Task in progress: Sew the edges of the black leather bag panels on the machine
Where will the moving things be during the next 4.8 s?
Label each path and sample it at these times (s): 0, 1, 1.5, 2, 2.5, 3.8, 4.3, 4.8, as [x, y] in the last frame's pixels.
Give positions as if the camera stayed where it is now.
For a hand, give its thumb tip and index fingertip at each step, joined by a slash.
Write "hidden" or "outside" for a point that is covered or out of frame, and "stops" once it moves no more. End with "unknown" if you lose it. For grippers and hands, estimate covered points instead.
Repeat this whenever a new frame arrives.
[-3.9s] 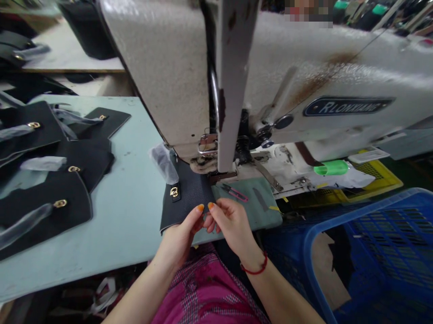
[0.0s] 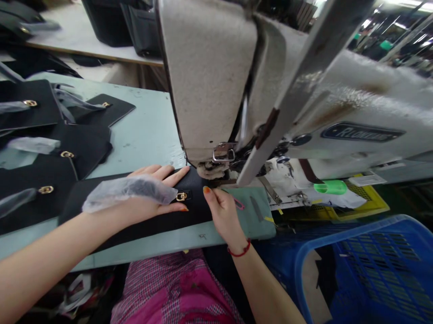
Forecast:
black leather bag panel with handle: [139, 212] [132, 207] [127, 190] [125, 185] [127, 184] hidden [146, 241] [155, 244]
right hand: [205, 191]/[215, 209] [207, 202]/[200, 217] [205, 187]/[199, 201] [203, 178]/[195, 192] [208, 202]/[201, 209] [209, 217]/[203, 220] [216, 195]/[206, 200] [193, 186]/[198, 205]

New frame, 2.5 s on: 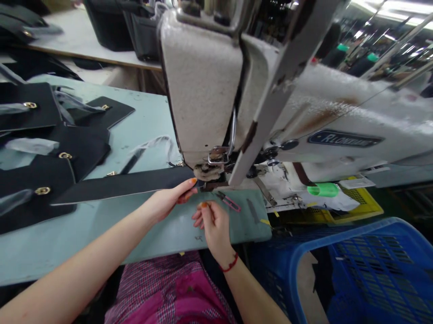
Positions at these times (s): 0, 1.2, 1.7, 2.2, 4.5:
black leather bag panel with handle: [125, 184] hidden [143, 239] [152, 243] [185, 242]
right hand: [204, 203]/[198, 210] [205, 218]/[200, 221] [213, 196]/[203, 201] [190, 187]/[195, 206] unknown

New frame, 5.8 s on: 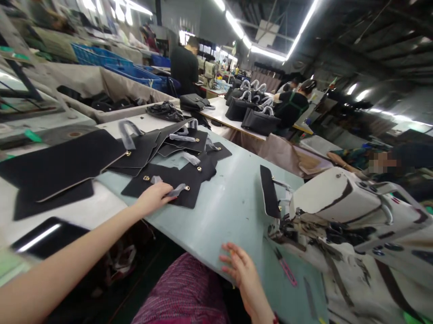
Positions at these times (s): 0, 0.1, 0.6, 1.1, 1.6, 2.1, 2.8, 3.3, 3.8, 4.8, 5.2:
black leather bag panel with handle: [166, 186] [181, 212] [238, 269] [233, 238] [251, 240] [249, 252] [240, 271] outside outside [252, 299] [255, 304]
left hand: [177, 197]/[172, 196] [194, 211]/[193, 210] [222, 262]/[213, 234] [232, 255]/[232, 254] [238, 243]/[241, 250] unknown
right hand: [235, 248]/[231, 242] [229, 268]/[224, 262] [244, 281]/[239, 264] [262, 300]/[250, 273] [268, 278]/[249, 287] [214, 278]/[218, 263] [227, 277]/[217, 278] [269, 320]/[245, 321] unknown

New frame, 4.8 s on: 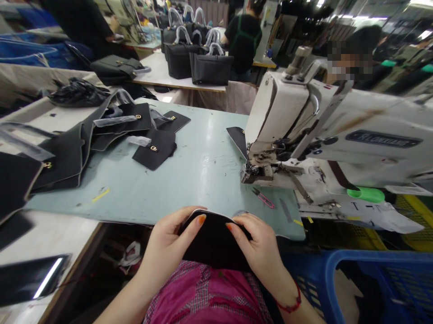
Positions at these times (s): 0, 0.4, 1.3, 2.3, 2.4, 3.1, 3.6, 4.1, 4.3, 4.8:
black leather bag panel with handle: [213, 241] [212, 246] [171, 191] [216, 166] [219, 163] [220, 178] [223, 169] [219, 172] [218, 170] [217, 166]
left hand: [202, 218]/[205, 213] [200, 219]/[205, 223] [190, 226]/[197, 211] [231, 179]/[227, 182] [233, 174]/[229, 176] [237, 165]/[233, 166] [236, 174]/[234, 176] [236, 174]/[233, 175] [237, 172]/[233, 173] [236, 171]/[233, 170]
right hand: [231, 224]/[230, 227] [230, 228]/[229, 234] [231, 204]/[217, 200] [242, 189]/[237, 201] [244, 184]/[239, 197] [248, 175]/[240, 187] [244, 176]/[242, 188] [246, 177]/[237, 190] [246, 175]/[237, 189] [243, 173]/[232, 183]

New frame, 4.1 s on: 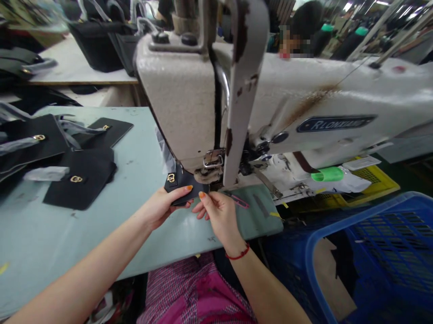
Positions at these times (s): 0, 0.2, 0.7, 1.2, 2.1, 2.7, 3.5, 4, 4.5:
black leather bag panel with handle: [164, 152] [164, 152] [164, 152] [164, 152] [164, 152] [164, 152] [147, 143] [161, 112] hidden
black leather bag panel with handle: [181, 182] [180, 180] [178, 176] [176, 176] [160, 200] [172, 206] [172, 206] [172, 206] [153, 208]
pink thread snips: [239, 200] [239, 200] [239, 200] [239, 200] hidden hidden [198, 188] [241, 213] [245, 206]
left hand: [192, 188]/[190, 188] [192, 186]/[190, 186] [191, 184]/[190, 181] [190, 184]/[189, 183] [210, 197]/[214, 191] [163, 167]/[170, 154] [156, 152]/[162, 143] [175, 136]/[176, 120] [181, 271]/[187, 248]
right hand: [202, 191]/[197, 209] [202, 188]/[196, 207] [200, 185]/[189, 201] [198, 184]/[189, 200] [213, 186]/[213, 200] [241, 199]/[240, 198] [199, 195]/[204, 195] [236, 217]/[236, 209] [215, 198]/[216, 208]

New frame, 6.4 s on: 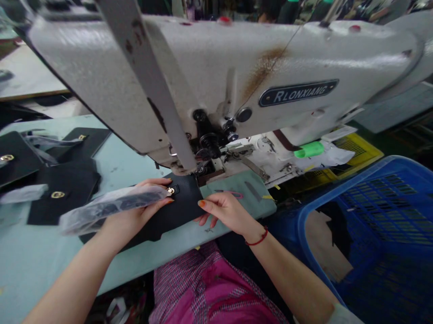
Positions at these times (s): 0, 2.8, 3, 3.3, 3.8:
black leather bag panel with handle: [145, 216] [151, 208] [154, 196] [155, 200] [155, 202]
right hand: [198, 203]/[201, 218] [188, 179]/[196, 198] [189, 179]/[198, 199] [189, 179]/[199, 197] [203, 196]/[203, 212]

